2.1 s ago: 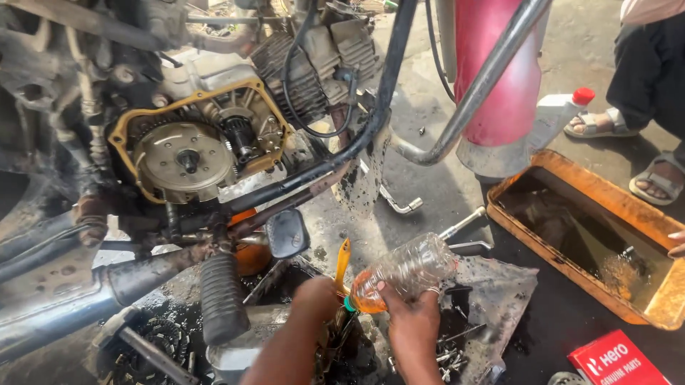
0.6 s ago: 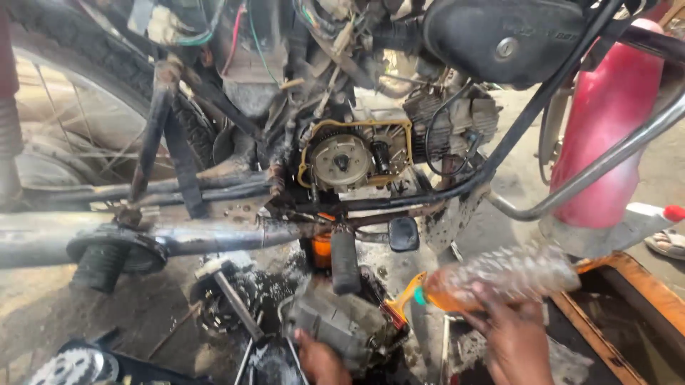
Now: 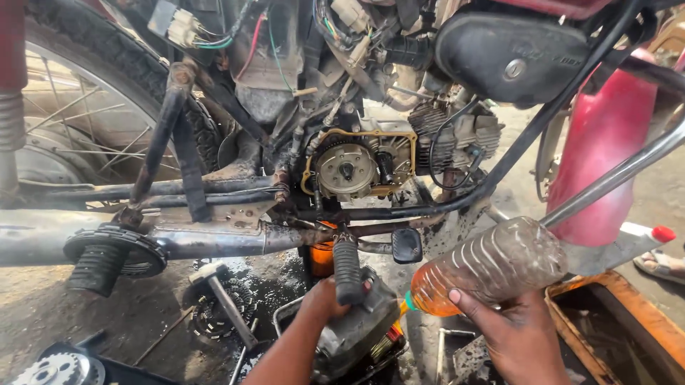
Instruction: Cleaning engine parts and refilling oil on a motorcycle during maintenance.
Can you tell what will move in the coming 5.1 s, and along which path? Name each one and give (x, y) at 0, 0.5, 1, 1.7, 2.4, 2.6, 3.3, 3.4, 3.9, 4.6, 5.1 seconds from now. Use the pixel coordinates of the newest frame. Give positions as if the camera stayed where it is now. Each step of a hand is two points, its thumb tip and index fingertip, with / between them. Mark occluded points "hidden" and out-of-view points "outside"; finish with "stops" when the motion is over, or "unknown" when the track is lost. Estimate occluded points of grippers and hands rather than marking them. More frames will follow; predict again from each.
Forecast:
clear plastic bottle with green cap: (488, 268) (434, 273) (439, 278) (459, 277) (470, 281) (471, 285) (448, 281) (444, 277) (434, 272) (446, 276) (446, 283)
grey metal engine clutch cover: (355, 326) (348, 332) (362, 337) (367, 338) (361, 339) (364, 337) (360, 342) (355, 338) (341, 333) (349, 334) (362, 336)
left hand: (354, 290)/(342, 287) (357, 294)/(356, 291) (347, 319)/(337, 329) (374, 296)/(363, 303) (358, 383)/(344, 359) (355, 370)/(344, 363) (336, 302)/(340, 321) (340, 310)/(337, 308) (316, 306)/(308, 300) (330, 308)/(324, 292) (338, 301)/(346, 297)
right hand: (457, 297)/(468, 270) (416, 295)/(431, 278) (419, 301)/(438, 294) (436, 294)/(451, 293) (452, 291)/(469, 293) (457, 293)/(475, 298) (430, 301)/(443, 296) (422, 300)/(432, 295) (413, 295)/(425, 280) (425, 300)/(440, 288) (426, 312)/(450, 303)

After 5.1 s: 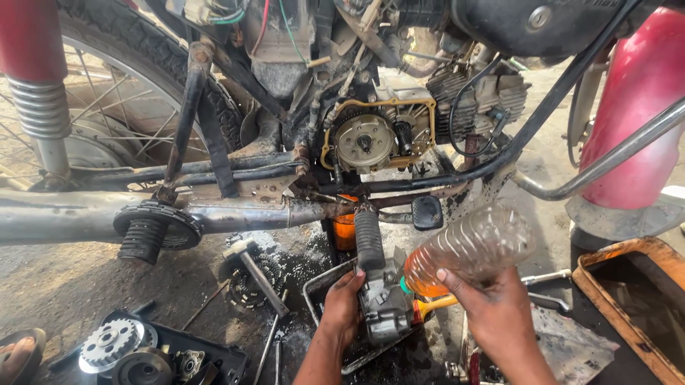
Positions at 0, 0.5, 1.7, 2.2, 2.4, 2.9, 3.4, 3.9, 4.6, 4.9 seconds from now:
clear plastic bottle with green cap: (468, 251) (469, 263) (468, 273) (489, 265) (500, 260) (514, 260) (518, 258) (504, 260) (458, 271) (461, 272)
grey metal engine clutch cover: (385, 305) (385, 300) (365, 297) (364, 286) (368, 285) stops
left hand: (362, 272)/(369, 269) (365, 278)/(361, 269) (329, 276)/(335, 272) (322, 278)/(336, 274) (324, 279)/(338, 272) (324, 278)/(336, 276) (325, 278)/(336, 272) (332, 271)/(341, 272) (331, 266)/(346, 264) (334, 264)/(348, 263)
right hand: (447, 279)/(472, 272) (450, 283)/(461, 271) (449, 293)/(463, 283) (469, 286)/(485, 267) (478, 282)/(496, 277) (492, 278)/(509, 274) (499, 272)/(515, 269) (487, 273)/(507, 267) (441, 293)/(455, 277) (442, 294)/(453, 279)

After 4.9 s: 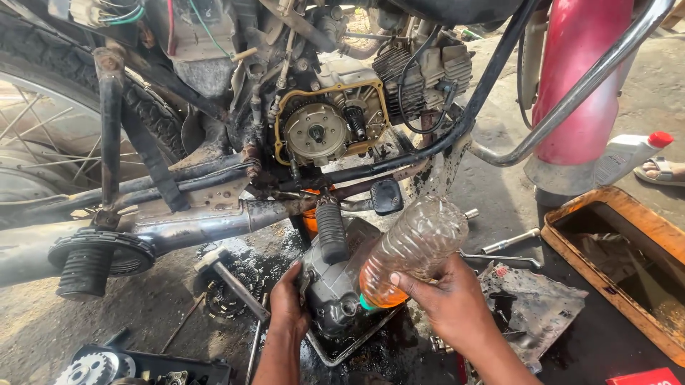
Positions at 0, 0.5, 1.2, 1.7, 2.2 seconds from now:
clear plastic bottle with green cap: (413, 252) (407, 256) (405, 249) (402, 254) (424, 236)
grey metal engine clutch cover: (338, 280) (339, 278) (346, 297) (349, 305) (352, 307)
left hand: (296, 264)/(311, 259) (300, 261)/(313, 259) (309, 255)/(328, 268) (329, 262)/(342, 270) (342, 281)/(348, 280)
right hand: (397, 279)/(408, 260) (392, 282)/(404, 255) (391, 277)/(394, 257) (390, 281)/(398, 258) (403, 265)/(412, 249)

